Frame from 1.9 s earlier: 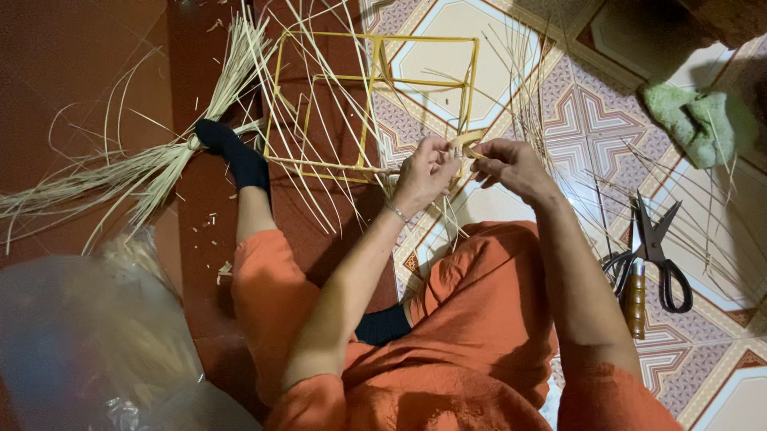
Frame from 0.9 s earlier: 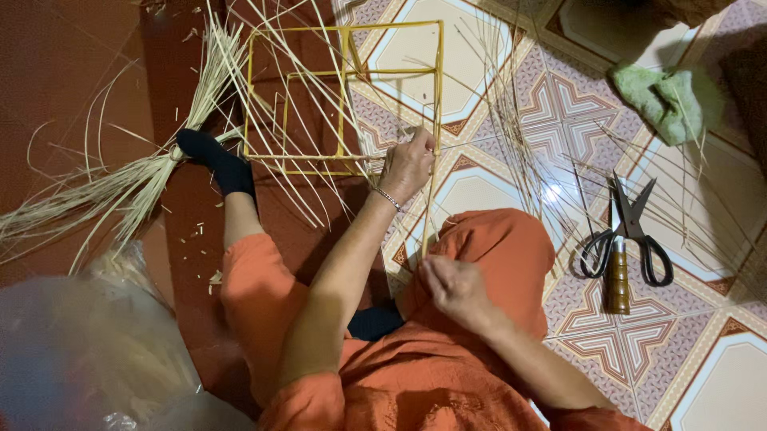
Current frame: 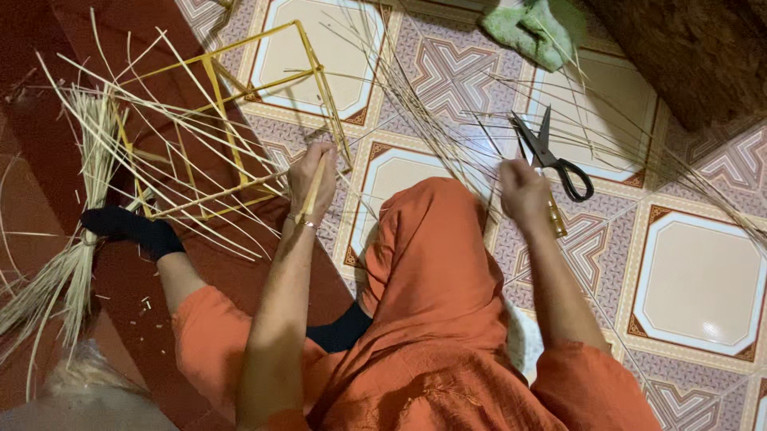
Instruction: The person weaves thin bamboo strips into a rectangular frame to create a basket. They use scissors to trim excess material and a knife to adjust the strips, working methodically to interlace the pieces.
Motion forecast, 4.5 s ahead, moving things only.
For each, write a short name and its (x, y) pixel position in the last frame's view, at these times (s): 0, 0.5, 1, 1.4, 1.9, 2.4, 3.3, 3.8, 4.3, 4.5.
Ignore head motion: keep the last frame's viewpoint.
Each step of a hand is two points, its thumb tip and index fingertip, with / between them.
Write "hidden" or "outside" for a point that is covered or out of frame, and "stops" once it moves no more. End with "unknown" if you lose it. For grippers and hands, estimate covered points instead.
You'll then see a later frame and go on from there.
black scissors: (545, 158) (545, 155) (560, 142) (428, 183) (383, 221) (367, 233) (352, 215) (488, 181) (445, 182) (445, 182)
flat tan binding strip: (313, 194) (295, 200) (275, 200) (258, 177) (259, 121) (248, 111) (244, 123) (256, 131) (311, 157) (339, 155)
left hand: (331, 150)/(331, 150) (333, 153)/(330, 148) (328, 160)/(328, 152) (327, 156)/(329, 149) (318, 131)/(321, 137) (318, 129)/(324, 134) (307, 133)/(315, 152) (304, 173)/(308, 170) (339, 208)/(345, 203) (361, 207)/(366, 204)
right hand: (504, 169)/(504, 167) (565, 172)/(577, 173) (568, 167)/(585, 158) (448, 209)/(458, 182) (413, 244)/(410, 217) (408, 206)/(371, 225) (384, 189)/(357, 215) (498, 183)/(516, 163) (511, 185)/(520, 183) (439, 178)/(432, 168)

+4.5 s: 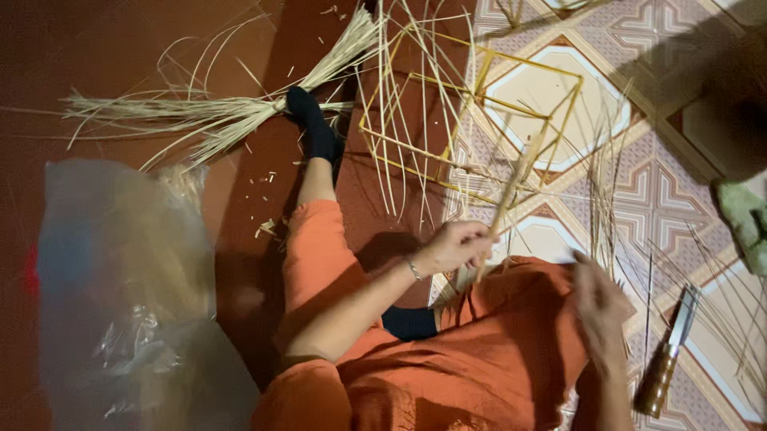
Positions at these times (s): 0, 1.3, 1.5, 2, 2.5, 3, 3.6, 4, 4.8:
yellow basket frame with attached bamboo strips: (465, 114) (477, 127) (478, 126) (474, 120) (473, 117) (476, 117) (463, 115) (440, 124) (441, 152)
flat tan binding strip: (509, 192) (580, 149) (583, 151) (587, 150) (578, 155) (567, 157) (544, 156) (501, 167) (493, 162)
left hand: (491, 243)/(495, 244) (378, 177)/(382, 175) (387, 184)/(387, 183) (383, 176)/(372, 165) (365, 60)/(378, 85) (451, 74)/(422, 87) (479, 118)/(462, 88) (430, 115)/(435, 102) (455, 140)/(455, 144)
right hand: (578, 275)/(574, 262) (552, 182)/(546, 195) (555, 181)/(548, 195) (551, 183)/(546, 199) (546, 185)/(539, 198) (537, 187)/(529, 198) (523, 191)/(512, 204) (485, 208)/(477, 220) (523, 191)/(519, 190)

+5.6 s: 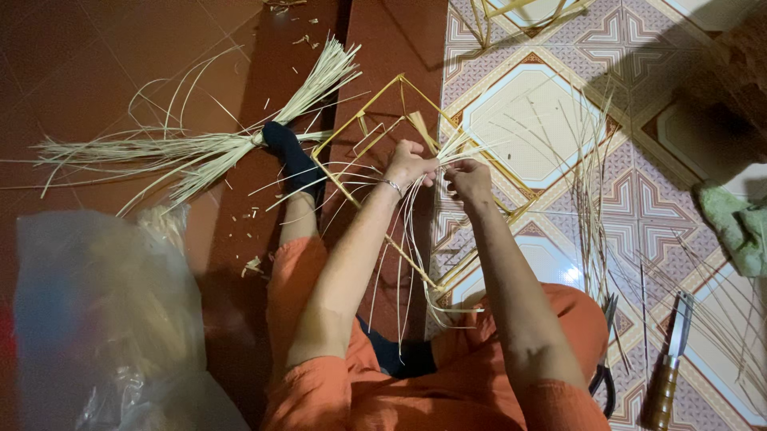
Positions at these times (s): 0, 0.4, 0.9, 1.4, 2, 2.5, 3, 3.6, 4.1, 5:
flat tan binding strip: (423, 134) (428, 139) (439, 145) (449, 135) (442, 158) (438, 155) (439, 161) (446, 165) (441, 172) (441, 164)
left hand: (438, 161)/(423, 148) (437, 164)/(429, 158) (440, 146)/(442, 153) (436, 158)/(437, 153) (436, 160)/(440, 154) (429, 163)/(439, 151) (434, 161)/(435, 154) (436, 164)/(434, 164) (415, 154)/(413, 153) (362, 230)/(369, 229)
right hand: (445, 164)/(445, 167) (450, 172)/(456, 173) (443, 172)/(432, 164) (451, 143)/(464, 130) (450, 153)/(453, 155) (437, 161)/(444, 158) (445, 155)/(447, 164) (453, 174)/(459, 172) (465, 187)/(463, 187) (520, 182)/(508, 189)

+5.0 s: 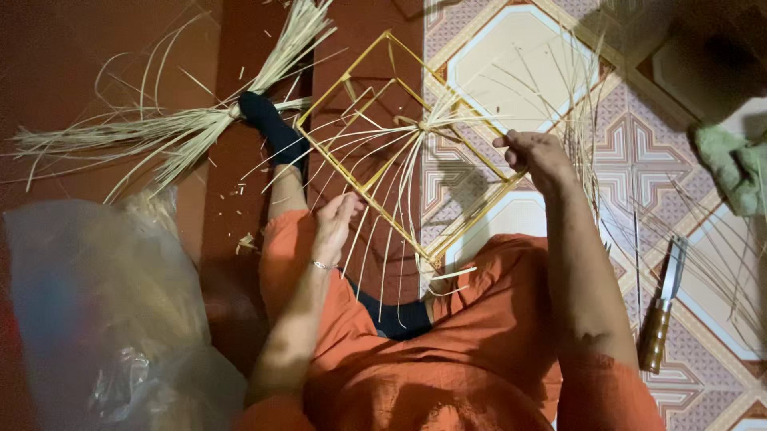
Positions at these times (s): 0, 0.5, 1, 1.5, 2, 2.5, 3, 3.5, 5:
yellow basket frame with attached bamboo strips: (410, 150) (410, 133) (415, 133) (411, 133) (396, 141) (392, 139) (396, 135) (399, 137) (383, 116)
left hand: (351, 199)/(358, 197) (348, 164)/(352, 169) (347, 146)/(340, 163) (359, 149)/(355, 146) (349, 154)/(347, 152) (351, 144)/(354, 141) (351, 144)/(351, 146) (441, 227)/(438, 223) (442, 189)/(426, 204)
right hand: (510, 136)/(498, 145) (498, 156)/(482, 159) (504, 152)/(497, 172) (503, 154)/(496, 172) (487, 158)/(476, 170) (477, 189)/(465, 188) (487, 185)/(474, 199) (488, 191)/(476, 192) (464, 204)/(462, 191)

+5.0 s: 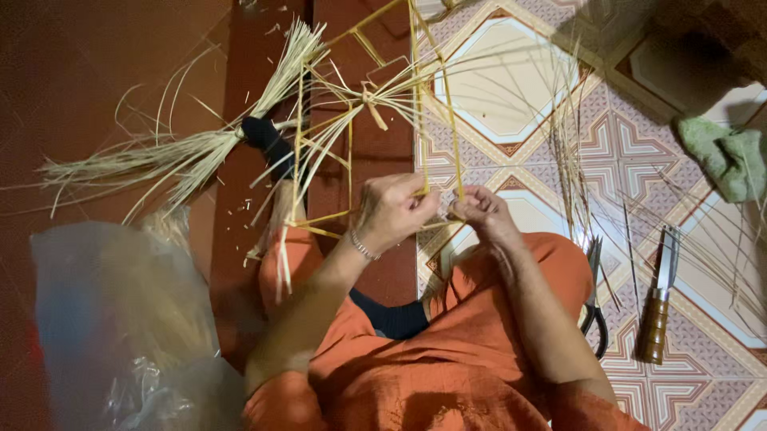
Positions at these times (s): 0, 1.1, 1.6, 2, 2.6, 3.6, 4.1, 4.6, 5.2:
yellow basket frame with attached bamboo strips: (374, 126) (429, 163) (429, 166) (427, 168) (425, 165) (411, 149) (404, 150) (397, 149) (393, 154)
left hand: (431, 188)/(417, 204) (331, 175)/(332, 172) (342, 200)/(341, 197) (338, 195)/(336, 192) (327, 176)/(327, 174) (401, 216)/(401, 211) (405, 216)/(399, 211) (408, 217)/(400, 209) (417, 217)/(402, 214)
right hand: (458, 206)/(456, 194) (443, 207)/(449, 208) (426, 160)/(434, 166) (438, 191)/(440, 192) (436, 221)/(444, 219) (407, 207)/(421, 199) (453, 209)/(463, 204) (523, 147)/(519, 144) (514, 112)/(516, 118)

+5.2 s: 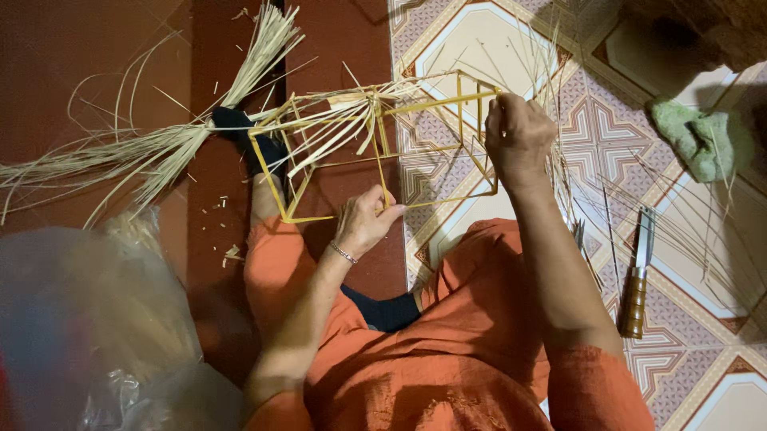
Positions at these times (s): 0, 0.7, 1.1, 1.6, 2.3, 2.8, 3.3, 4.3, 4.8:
yellow basket frame with attached bamboo strips: (378, 144) (374, 142) (357, 142) (356, 139) (331, 127) (345, 120) (344, 119) (348, 114) (354, 117)
left hand: (403, 208)/(388, 206) (390, 192)/(383, 197) (344, 195)/(343, 188) (356, 215)/(344, 204) (318, 192)/(312, 205) (343, 214)/(340, 223) (384, 210)/(379, 201) (365, 158)/(367, 150) (379, 167)/(372, 167)
right hand: (498, 98)/(500, 104) (481, 179)/(474, 175) (424, 235)/(424, 230) (375, 264)/(377, 247) (448, 181)/(444, 181) (426, 182)/(418, 172) (419, 180)/(417, 180) (368, 162)/(368, 157) (376, 180)/(379, 175)

